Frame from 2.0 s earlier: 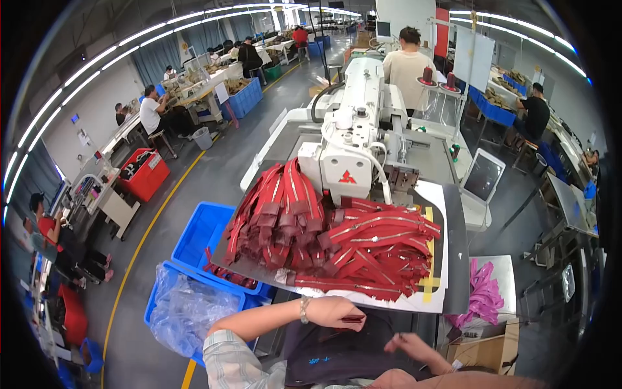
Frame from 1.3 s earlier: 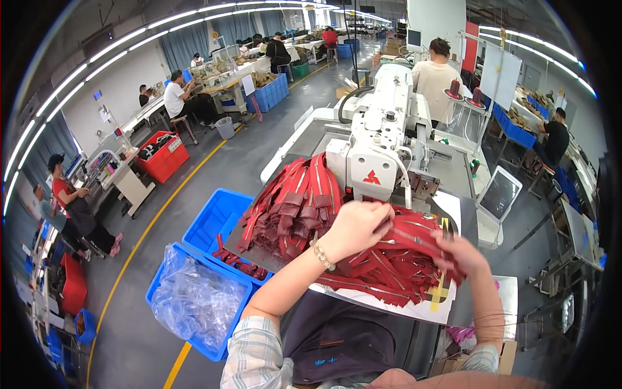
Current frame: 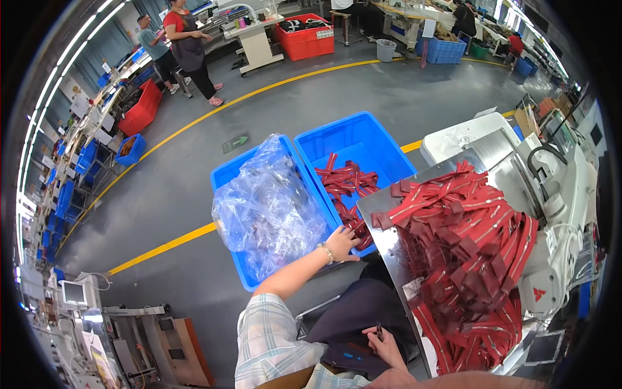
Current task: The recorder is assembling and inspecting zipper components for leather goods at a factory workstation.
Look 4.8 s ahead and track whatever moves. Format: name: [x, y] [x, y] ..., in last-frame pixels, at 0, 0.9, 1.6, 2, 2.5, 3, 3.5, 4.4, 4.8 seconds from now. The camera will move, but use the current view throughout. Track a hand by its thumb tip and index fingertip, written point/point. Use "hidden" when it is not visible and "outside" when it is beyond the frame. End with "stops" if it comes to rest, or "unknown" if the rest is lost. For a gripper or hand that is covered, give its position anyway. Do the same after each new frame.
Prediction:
metal thread snips: [380, 333] [375, 320] [373, 330] [376, 308] [373, 303] [366, 304] [377, 312] [359, 305] [356, 308]
red zipper with leather tab: hidden hidden hidden [350, 274] [339, 290] [340, 292] [340, 319] [337, 310] [335, 311]
left hand: [359, 258]/[358, 240] [348, 243]/[348, 238] [363, 229]/[367, 224] [350, 297]/[350, 271] [348, 333]/[337, 296] [347, 326]/[328, 303] [339, 313]/[337, 295] [346, 315]/[346, 324] [346, 316]/[344, 324]
right hand: [369, 334]/[365, 333] [364, 321]/[359, 321] [363, 331]/[358, 330] [369, 308]/[360, 305] [358, 302]/[355, 300] [360, 299]/[355, 300] [364, 311]/[358, 314] [360, 297]/[354, 308] [355, 299]/[348, 309]

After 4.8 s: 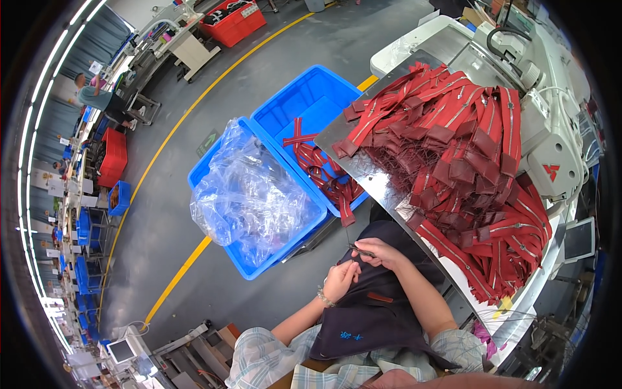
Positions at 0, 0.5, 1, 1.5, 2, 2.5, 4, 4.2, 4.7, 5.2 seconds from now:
metal thread snips: [363, 252] [355, 252] [365, 256] [365, 223] [380, 226] [386, 233] [386, 240] [384, 240] [400, 241] [384, 238]
red zipper with leather tab: [343, 263] [334, 253] [349, 246] [347, 246] [339, 242] [333, 233] hidden hidden hidden [322, 169]
red zipper with leather tab: [344, 204] [344, 204] [344, 204] [355, 216] [361, 220] [370, 226] [392, 234] [389, 236] [382, 233] [363, 199]
left hand: [355, 264]/[358, 272] [352, 260]/[352, 260] [356, 251]/[360, 248] [354, 253]/[356, 253] [351, 243]/[338, 225] [318, 223]/[312, 210] [344, 230]/[351, 229] [339, 234]/[348, 231] [348, 212]/[350, 205] [327, 168]/[321, 166]
right hand: [358, 243]/[356, 255] [357, 250]/[358, 255] [367, 257]/[369, 262] [355, 225]/[359, 228] [374, 228]/[369, 231] [381, 236]/[378, 238] [382, 242]/[378, 245] [379, 245]/[376, 248] [391, 243]/[391, 243] [375, 204]/[368, 202]

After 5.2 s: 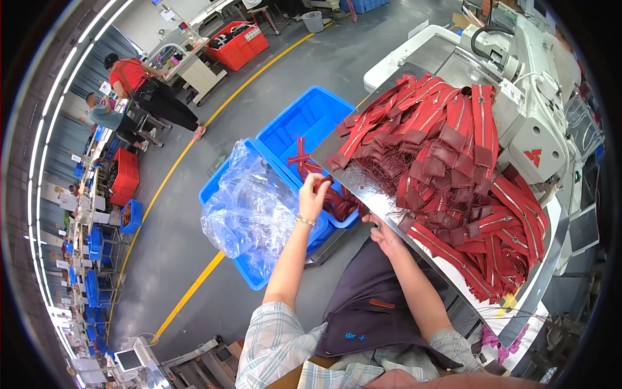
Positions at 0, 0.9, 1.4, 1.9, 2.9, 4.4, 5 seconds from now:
metal thread snips: [385, 246] [358, 242] [356, 261] [351, 267] [347, 266] [555, 244] hidden
red zipper with leather tab: [324, 182] [307, 242] [329, 286] [339, 288] [334, 283] [300, 150] hidden
left hand: [328, 181]/[323, 180] [309, 238]/[304, 232] [330, 270]/[334, 266] [342, 277]/[343, 287] [346, 289]/[342, 296] [294, 150]/[299, 145] [350, 199]/[349, 198]
right hand: [376, 214]/[369, 212] [365, 231]/[354, 239] [359, 257]/[352, 266] [352, 260]/[346, 270] [347, 263]/[350, 271] [548, 238]/[555, 226] [452, 310]/[439, 314]

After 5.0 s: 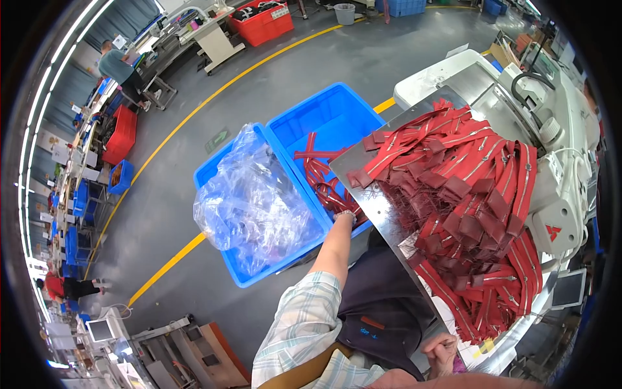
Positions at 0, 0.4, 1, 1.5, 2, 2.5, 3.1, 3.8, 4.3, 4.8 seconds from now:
metal thread snips: hidden hidden [381, 282] [394, 292] [415, 299] [413, 302] [403, 330] [479, 334] [471, 338] [457, 334]
red zipper with leather tab: hidden hidden [352, 307] [369, 291] [361, 283] [391, 294] [396, 324] [451, 299] [447, 296] [441, 293]
red zipper with leather tab: hidden hidden [368, 284] [384, 284] [395, 291] [399, 296] [397, 331] [456, 299] [451, 296] [445, 293]
left hand: [350, 207]/[348, 205] [343, 203]/[340, 197] [355, 303]/[352, 300] [366, 288]/[366, 284] [350, 265]/[356, 265] [394, 306]/[402, 293] [401, 313]/[406, 305] [419, 271]/[427, 271] [415, 269]/[421, 265] [413, 268]/[421, 265]
right hand: [439, 347]/[425, 348] [385, 333]/[380, 336] [370, 280]/[366, 275] [380, 290]/[377, 286] [401, 295]/[403, 298] [391, 302]/[402, 302] [389, 352]/[381, 325] [468, 335]/[478, 327] [471, 326]/[478, 325] [455, 331]/[463, 324]

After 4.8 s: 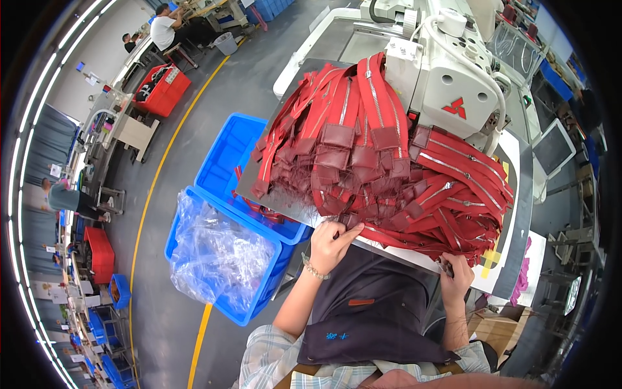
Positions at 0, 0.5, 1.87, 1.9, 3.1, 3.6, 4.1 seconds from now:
metal thread snips: [447, 267] [438, 279] [519, 236] [516, 241] [365, 264] [382, 272] [373, 288]
left hand: [356, 235]/[359, 228] [350, 250]/[357, 242] [383, 262]/[397, 254] [376, 265]/[390, 258] [312, 206]/[310, 204] [295, 197]/[292, 194] [268, 210]/[265, 212]
right hand: [445, 266]/[446, 256] [437, 269]/[439, 266] [512, 218]/[519, 205] [512, 224]/[518, 213] [354, 264]/[353, 264] [373, 272]/[372, 270] [366, 290]/[364, 287]

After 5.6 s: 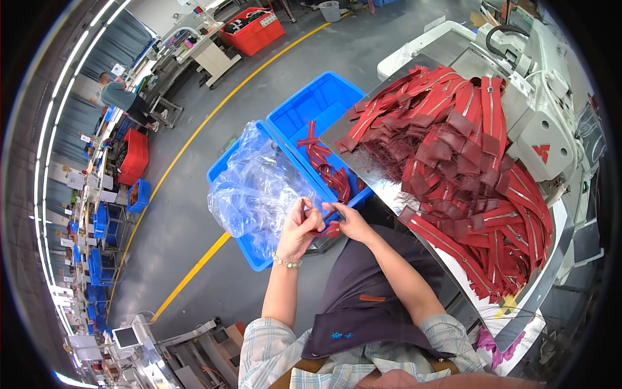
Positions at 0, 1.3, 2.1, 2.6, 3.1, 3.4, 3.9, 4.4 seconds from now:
metal thread snips: [337, 213] [371, 236] [355, 258] [351, 258] [345, 255] [350, 259] [352, 227] [354, 247]
red zipper with leather tab: [325, 227] [340, 264] [337, 267] [340, 267] [334, 257] [338, 247] stops
left hand: [315, 213]/[313, 207] [346, 263]/[351, 269] [338, 261]/[342, 272] [343, 264]/[344, 276] [339, 254]/[341, 243] [345, 248]/[345, 255] [344, 250]/[344, 256] [346, 242]/[338, 237]
right hand: [332, 222]/[327, 204] [375, 229]/[373, 234] [355, 249]/[350, 260] [350, 250]/[347, 260] [350, 255]/[352, 258] [353, 256]/[354, 259] [349, 230]/[348, 222] [340, 252]/[343, 249]

